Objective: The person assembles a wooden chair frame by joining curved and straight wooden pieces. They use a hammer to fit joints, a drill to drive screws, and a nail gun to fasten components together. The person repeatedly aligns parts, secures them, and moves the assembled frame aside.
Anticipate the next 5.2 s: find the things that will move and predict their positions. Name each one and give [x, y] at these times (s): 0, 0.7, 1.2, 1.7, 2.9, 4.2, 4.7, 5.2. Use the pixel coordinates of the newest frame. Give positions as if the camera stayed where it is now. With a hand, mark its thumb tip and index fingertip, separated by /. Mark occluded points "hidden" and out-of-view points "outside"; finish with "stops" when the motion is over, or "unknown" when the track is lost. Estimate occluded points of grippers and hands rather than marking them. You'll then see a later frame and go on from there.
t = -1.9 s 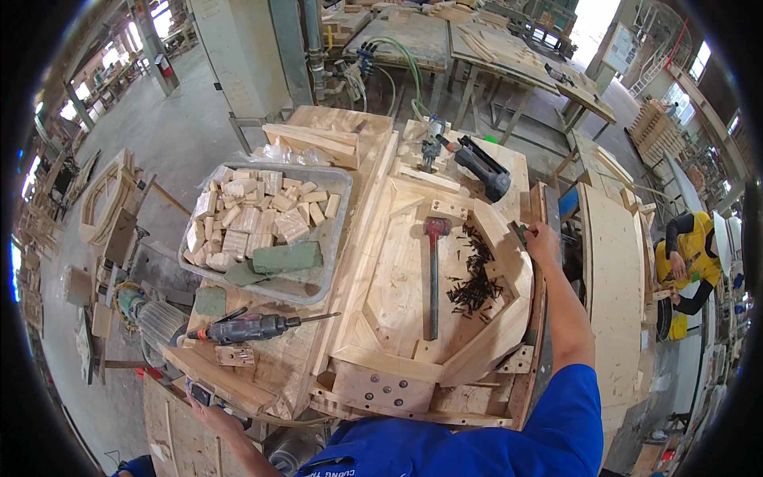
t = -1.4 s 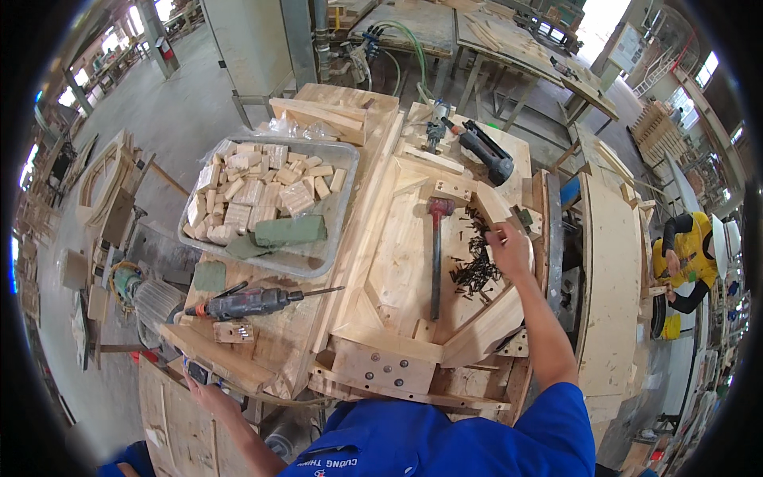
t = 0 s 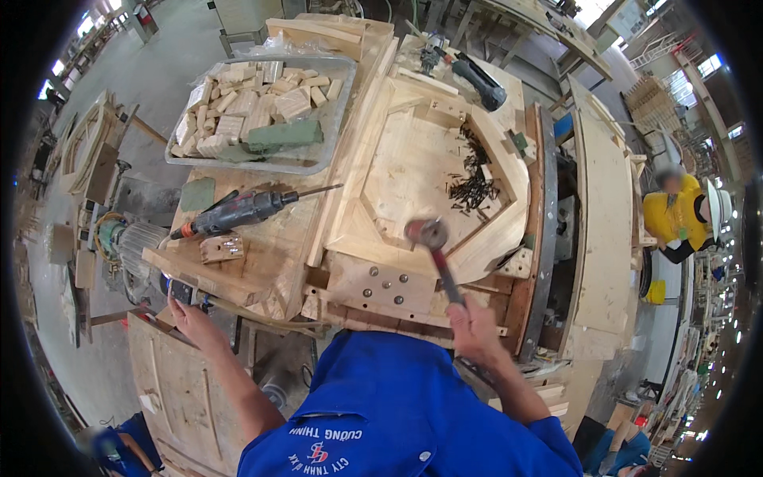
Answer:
red-headed metal hammer: [440, 262] [417, 274] [625, 12] [428, 107] [441, 143] stops
grey pneumatic screw drill: [238, 211] [238, 211] [252, 209] [253, 205] [252, 178] [500, 238] [441, 205] [421, 184]
left hand: [176, 296]/[173, 287] [218, 234]/[206, 205] [260, 231]/[252, 197] [264, 231]/[257, 197] [257, 200]/[252, 180] [472, 189]/[470, 185] [456, 121]/[455, 125] [431, 114]/[430, 120]
right hand: [450, 312]/[455, 313] [431, 303]/[439, 306] [611, 29]/[576, 34] [429, 111]/[432, 125] [426, 167]/[435, 165] [514, 225]/[505, 224] [438, 204]/[439, 207] [414, 197]/[417, 200]

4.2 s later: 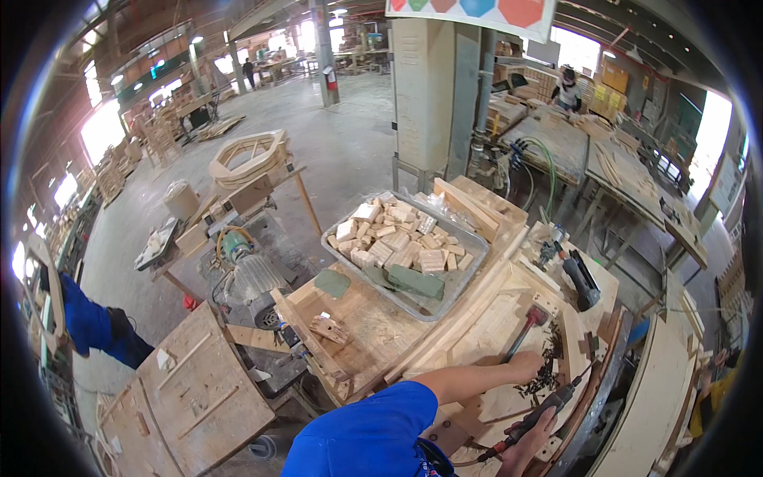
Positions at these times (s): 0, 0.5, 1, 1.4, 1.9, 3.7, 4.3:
grey pneumatic screw drill: [536, 417] [502, 377] [493, 356] [483, 354] [489, 339] hidden [479, 370]
left hand: [534, 372]/[534, 368] [542, 311]/[541, 314] [525, 300]/[523, 304] [512, 301]/[514, 307] [508, 296]/[512, 299] [531, 339]/[534, 329] [459, 362]/[458, 359]
right hand: [553, 409]/[547, 407] [500, 375]/[500, 378] [483, 364]/[485, 367] [483, 352]/[478, 357] [487, 334]/[485, 342] [506, 340]/[495, 332] [502, 381]/[529, 361]

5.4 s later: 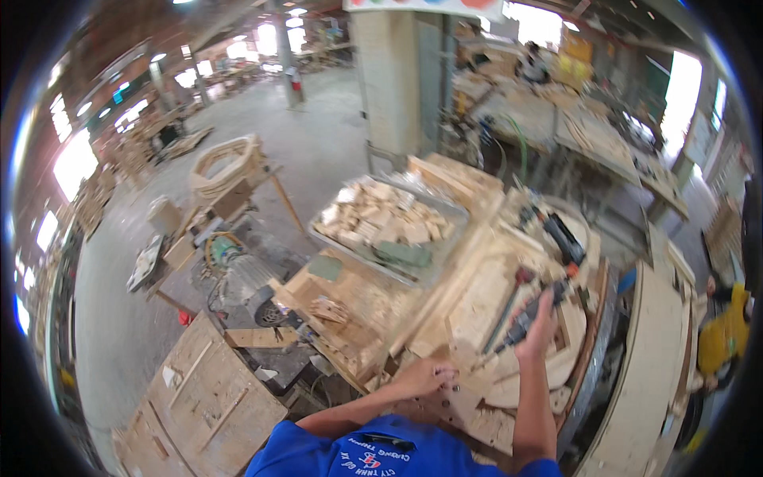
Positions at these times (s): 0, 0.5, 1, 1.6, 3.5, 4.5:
grey pneumatic screw drill: [531, 316] [519, 304] [502, 281] [480, 286] [347, 282] [368, 290]
left hand: [450, 379]/[452, 373] [453, 371]/[453, 375] [452, 349]/[447, 349] [441, 345]/[435, 342] [300, 346]/[295, 338] [468, 338]/[473, 333]
right hand: [548, 292]/[538, 297] [531, 283]/[522, 294] [503, 266]/[500, 273] [480, 274]/[475, 284] [349, 294]/[357, 276] [577, 235]/[570, 232]

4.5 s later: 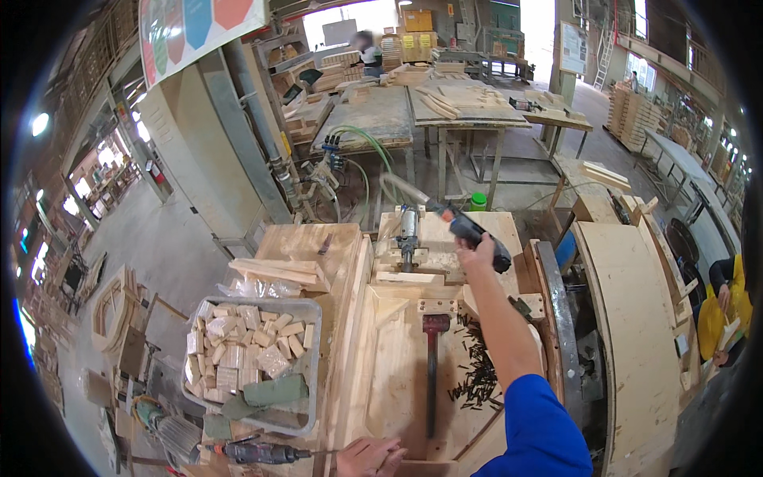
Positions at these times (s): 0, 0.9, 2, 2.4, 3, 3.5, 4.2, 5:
black pneumatic nail gun: [477, 238] [512, 301] [491, 292] [557, 360] [567, 381] [566, 382] [562, 387] outside
left hand: [397, 453]/[400, 444] [438, 441]/[437, 430] [427, 449]/[432, 428] [422, 453]/[422, 446] [418, 457]/[418, 447] [416, 457]/[416, 448] [416, 459]/[417, 447] outside/[426, 470]
right hand: [490, 231]/[480, 230] [514, 275]/[502, 292] [485, 265]/[484, 287] [571, 334]/[552, 357] [581, 356]/[565, 377] [579, 359]/[559, 379] [576, 362]/[557, 384] outside

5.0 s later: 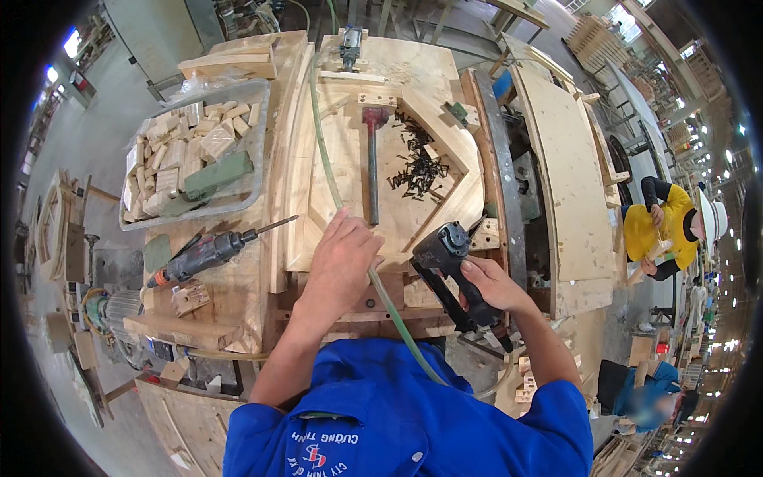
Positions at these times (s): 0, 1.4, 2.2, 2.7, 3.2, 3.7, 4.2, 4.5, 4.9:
black pneumatic nail gun: [453, 272] [440, 68] [412, 64] stops
small green shim pad: [457, 112] [457, 112] [457, 112] [457, 112] [457, 112] [466, 113] [344, 125] [238, 153] [238, 153]
left hand: [377, 260]/[380, 243] [209, 67]/[204, 41] [139, 359]/[137, 353] [163, 356]/[158, 353] [175, 356]/[173, 350] [177, 354]/[174, 347] [180, 362]/[180, 352] [182, 356]/[181, 346] [184, 357]/[179, 347]
right hand: [464, 261]/[449, 273] [469, 73]/[457, 65] [414, 68]/[407, 74] [452, 228]/[447, 227] [456, 247]/[458, 246] [474, 116]/[483, 116] [398, 78]/[396, 70] [293, 145]/[287, 125] [466, 239]/[475, 233]

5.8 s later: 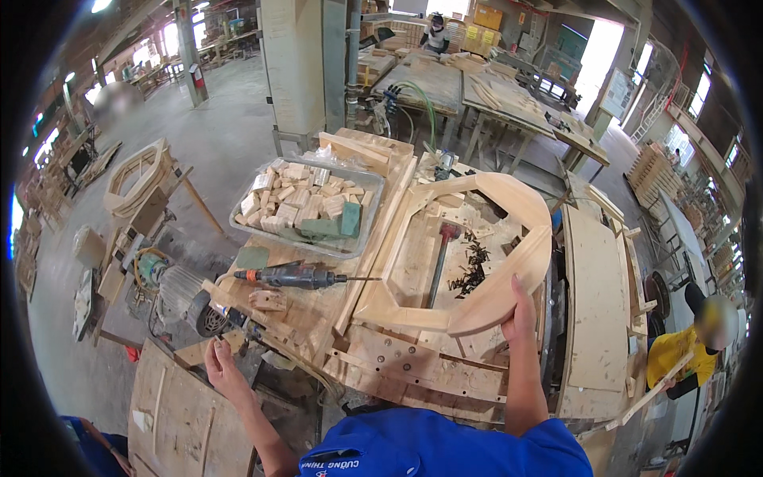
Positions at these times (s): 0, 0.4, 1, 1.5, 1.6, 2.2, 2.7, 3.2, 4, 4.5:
polygonal wooden chair frame: [459, 253] [506, 249] [383, 197] [156, 409] [155, 432] [169, 435] [181, 414] hidden hidden hidden
bunch of curved wooden pieces: hidden hidden hidden hidden hidden hidden hidden outside outside [554, 455]
left hand: [216, 346]/[215, 337] [296, 360]/[294, 347] [260, 302]/[269, 284] [198, 475]/[203, 474] outside [196, 465]/[202, 459] [196, 438]/[211, 430] [293, 415]/[287, 423] [354, 439]/[349, 438] [404, 418]/[403, 411]
right hand: [519, 277]/[510, 272] [595, 284]/[577, 270] [620, 226]/[616, 194] [296, 384]/[259, 304] [297, 392]/[267, 324] [387, 388]/[372, 356] [415, 443]/[411, 425] outside/[498, 472] outside [552, 476]/[575, 453]

